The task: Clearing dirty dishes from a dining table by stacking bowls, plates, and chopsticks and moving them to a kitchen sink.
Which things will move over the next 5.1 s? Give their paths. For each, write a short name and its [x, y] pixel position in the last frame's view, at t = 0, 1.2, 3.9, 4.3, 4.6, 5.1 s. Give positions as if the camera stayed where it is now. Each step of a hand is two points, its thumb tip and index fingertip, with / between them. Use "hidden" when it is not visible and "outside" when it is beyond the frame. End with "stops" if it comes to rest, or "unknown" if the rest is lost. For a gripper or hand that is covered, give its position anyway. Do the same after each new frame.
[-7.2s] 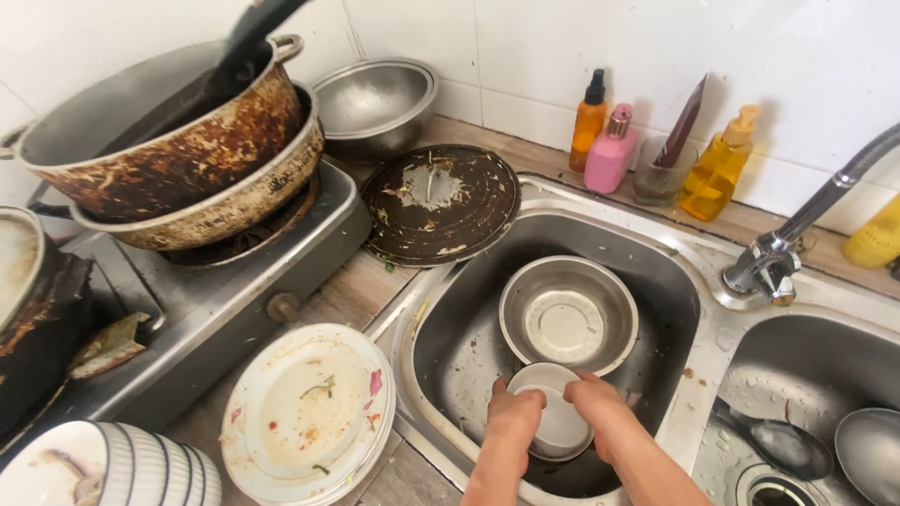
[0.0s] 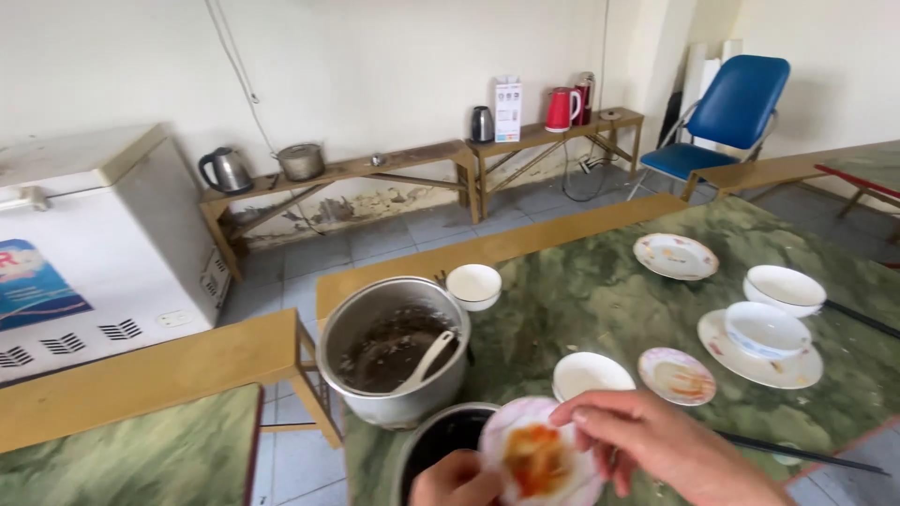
pink-rimmed sauce dish: [540, 455] [667, 370] hidden [665, 364] stops
steel basin with dark interior: [447, 447] [447, 447] [625, 359] [662, 315] [653, 284] [640, 300]
metal ladle: hidden [496, 467] [651, 360] [687, 319] [677, 287] [655, 301]
white bowl with dark rim: [592, 379] [595, 382] hidden [565, 385] stops
black pot holding chopsticks: hidden outside hidden [473, 391] stops
right hand: [574, 412]/[550, 421] [698, 366]/[697, 391] [683, 355]/[704, 351] [713, 318]/[711, 320] [697, 286]/[715, 284] [670, 292]/[693, 285]

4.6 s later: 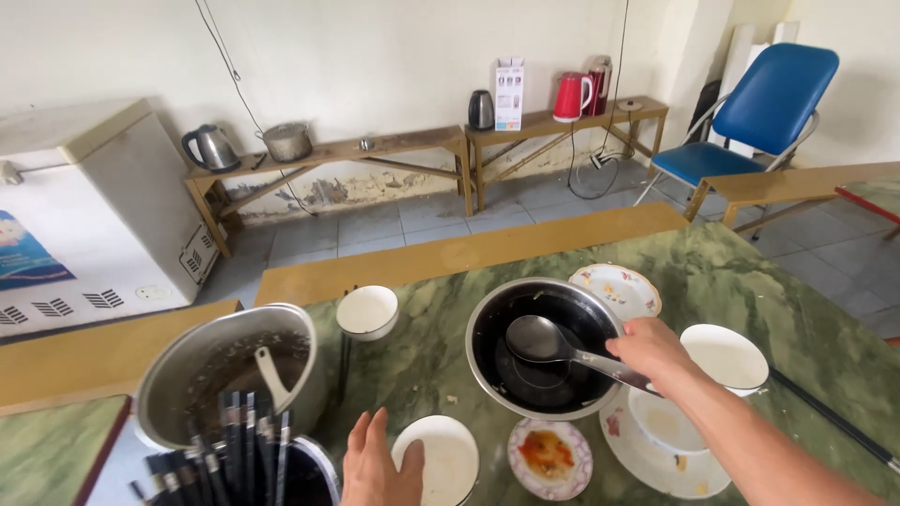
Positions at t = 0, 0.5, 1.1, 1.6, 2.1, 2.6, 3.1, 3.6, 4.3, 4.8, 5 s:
metal ladle: [574, 354] [574, 355] [577, 350] [455, 278] [376, 318] [294, 359] stops
white bowl with dark rim: [437, 460] [437, 460] [437, 460] [437, 460] [437, 460] [437, 460] [437, 460] [437, 460] [437, 460] [437, 460] [455, 465]
white bowl with dark rim: [367, 312] [367, 312] [368, 322] [388, 347] [388, 347] [398, 335] [445, 334] [428, 341] [428, 341] [454, 337] [453, 339]
pair of black chopsticks: [343, 358] [343, 358] [343, 358] [343, 358] [343, 358] [343, 358] [349, 336] [399, 298] [286, 344] [292, 368] [292, 368]
left hand: [413, 450]/[377, 418] [381, 395]/[355, 377] [374, 364]/[383, 346] [348, 329]/[329, 316] [291, 338]/[279, 326] [366, 325]/[371, 321] [356, 387]/[342, 386] [408, 346]/[410, 353] [280, 364]/[277, 351] [429, 441]/[430, 433] [420, 457]/[413, 441]
right hand: [613, 349]/[631, 352] [603, 343]/[627, 339] [629, 369]/[647, 370] [522, 276]/[525, 294] [303, 351]/[306, 356] [414, 382]/[410, 389] [455, 369]/[473, 375] [398, 311]/[422, 308] [286, 327]/[301, 327] [462, 371]/[451, 355] [482, 370]/[467, 371]

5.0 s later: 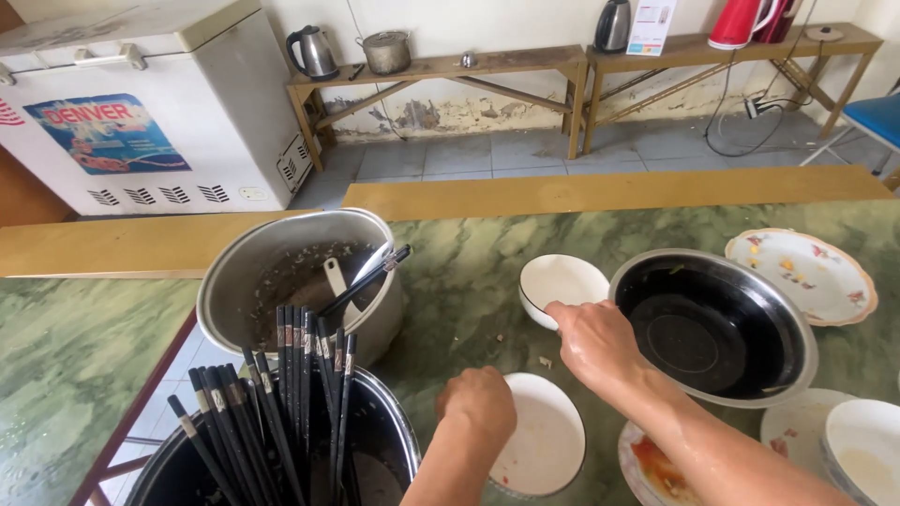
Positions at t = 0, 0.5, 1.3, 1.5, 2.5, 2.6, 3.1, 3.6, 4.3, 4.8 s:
white bowl with dark rim: [536, 436] [530, 383] [545, 383] stops
white bowl with dark rim: [564, 290] [546, 322] [549, 363] stops
white bowl with dark rim: outside outside outside outside outside outside [553, 306] [548, 327] stops
white bowl with pale blue pattern: [866, 450] [866, 450] [893, 472] [884, 464] outside outside [559, 365] [549, 363] stops
left hand: [493, 414]/[486, 393] [505, 408]/[490, 381] [815, 472]/[764, 433] [788, 463]/[786, 431] [856, 450]/[844, 435] [844, 412]/[827, 390] [503, 349]/[508, 346] [526, 333]/[484, 322] [656, 391]/[641, 355] [888, 452]/[884, 454]
right hand: [586, 334]/[566, 332] [565, 377]/[546, 372] outside outside outside outside [623, 301]/[612, 324] [620, 346]/[653, 368] outside outside

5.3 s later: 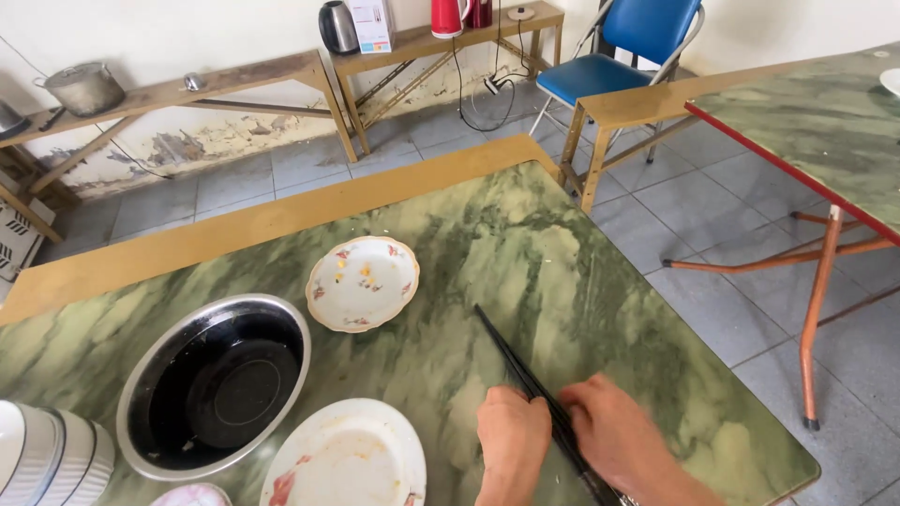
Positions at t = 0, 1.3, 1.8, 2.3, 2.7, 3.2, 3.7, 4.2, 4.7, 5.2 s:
pink-rimmed sauce dish: [191, 498] [191, 498] [191, 498] [191, 498] [191, 498] [191, 498] outside outside stops
white bowl with dark rim: [93, 464] [93, 464] [93, 464] [93, 464] [93, 464] [93, 464] [93, 464] [93, 464] [60, 503] [100, 468]
white bowl with dark rim: [72, 460] [72, 460] [72, 460] [72, 460] [72, 460] [72, 460] [72, 460] [72, 460] [68, 485] [99, 460]
white bowl with dark rim: [17, 453] [17, 453] [17, 453] [17, 453] [17, 453] [17, 453] [17, 453] [17, 453] outside outside
white bowl with pale blue pattern: [51, 458] [51, 458] [51, 458] [51, 458] [51, 458] [51, 458] [51, 458] [51, 458] [50, 483] [79, 462]
floral scalloped plate: [363, 282] [408, 347] [388, 454] [453, 391] [372, 442] stops
pair of black chopsticks: [541, 403] [334, 413] [182, 501] outside hidden outside hidden hidden hidden hidden
pair of black chopsticks: [550, 405] [330, 413] outside outside hidden outside hidden hidden hidden hidden
left hand: [533, 406]/[527, 410] [383, 460]/[371, 482] unknown
right hand: [580, 410]/[563, 403] [455, 344]/[459, 339] [437, 419]/[428, 425] [479, 375]/[505, 375] [143, 414]/[162, 360] [236, 429]/[249, 414] [296, 471]/[302, 460] [298, 399]/[302, 435] [305, 397]/[305, 406] [289, 410]/[289, 414]

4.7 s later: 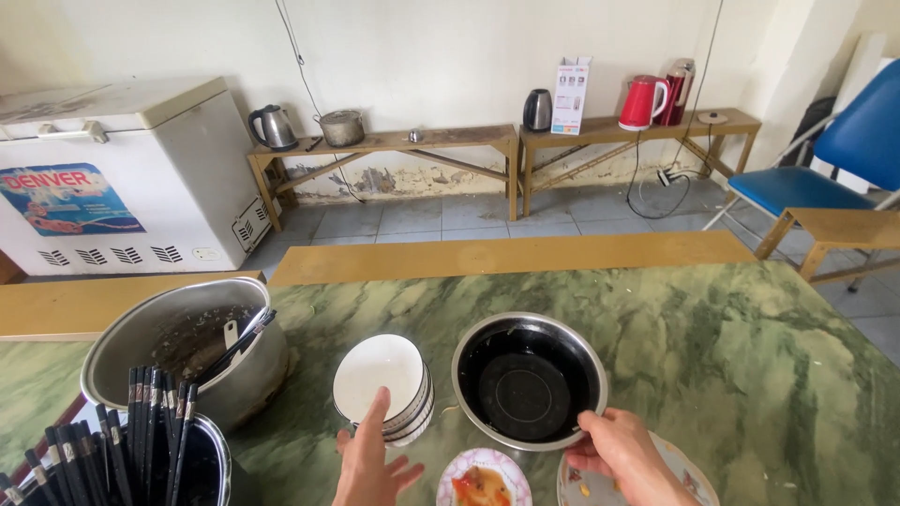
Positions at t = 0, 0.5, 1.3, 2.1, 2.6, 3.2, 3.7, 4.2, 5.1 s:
steel basin with dark interior: [529, 379] [524, 375] [523, 347] outside hidden hidden hidden hidden hidden
white bowl with dark rim: [405, 432] [413, 416] hidden outside hidden hidden hidden hidden hidden
white bowl with dark rim: [402, 420] [405, 410] hidden outside hidden hidden hidden hidden hidden
white bowl with dark rim: [378, 379] [366, 391] hidden outside hidden hidden hidden hidden hidden
white bowl with pale blue pattern: [398, 413] [398, 406] hidden outside hidden hidden hidden hidden hidden
left hand: [379, 387]/[349, 427] [374, 422]/[360, 425] unknown
right hand: [580, 417]/[576, 425] [557, 424]/[549, 427] [526, 420]/[525, 422] outside unknown

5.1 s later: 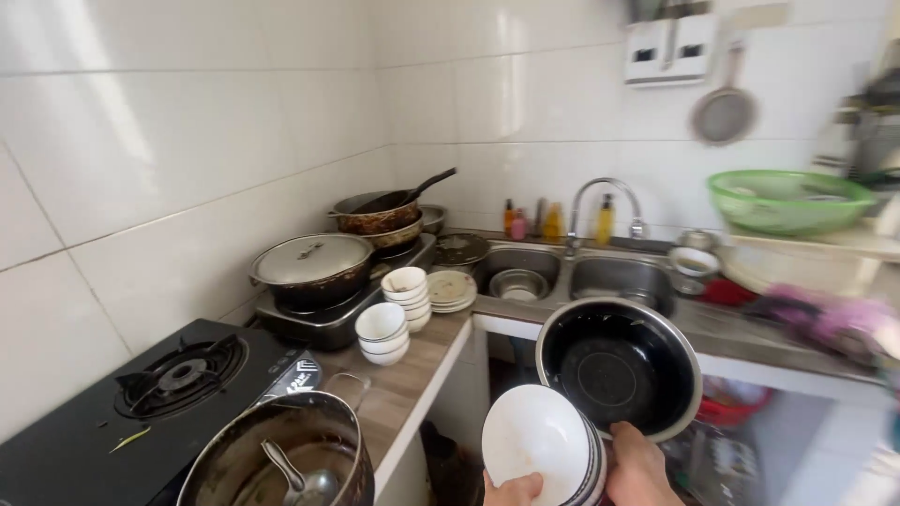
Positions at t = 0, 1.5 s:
steel basin with dark interior: [617, 368] [484, 309]
white bowl with dark rim: [598, 481] [379, 367]
white bowl with dark rim: [589, 475] [378, 363]
white bowl with dark rim: [536, 443] [372, 339]
white bowl with pale blue pattern: [582, 469] [376, 359]
right hand: [618, 425]/[604, 445] [482, 326]/[482, 336]

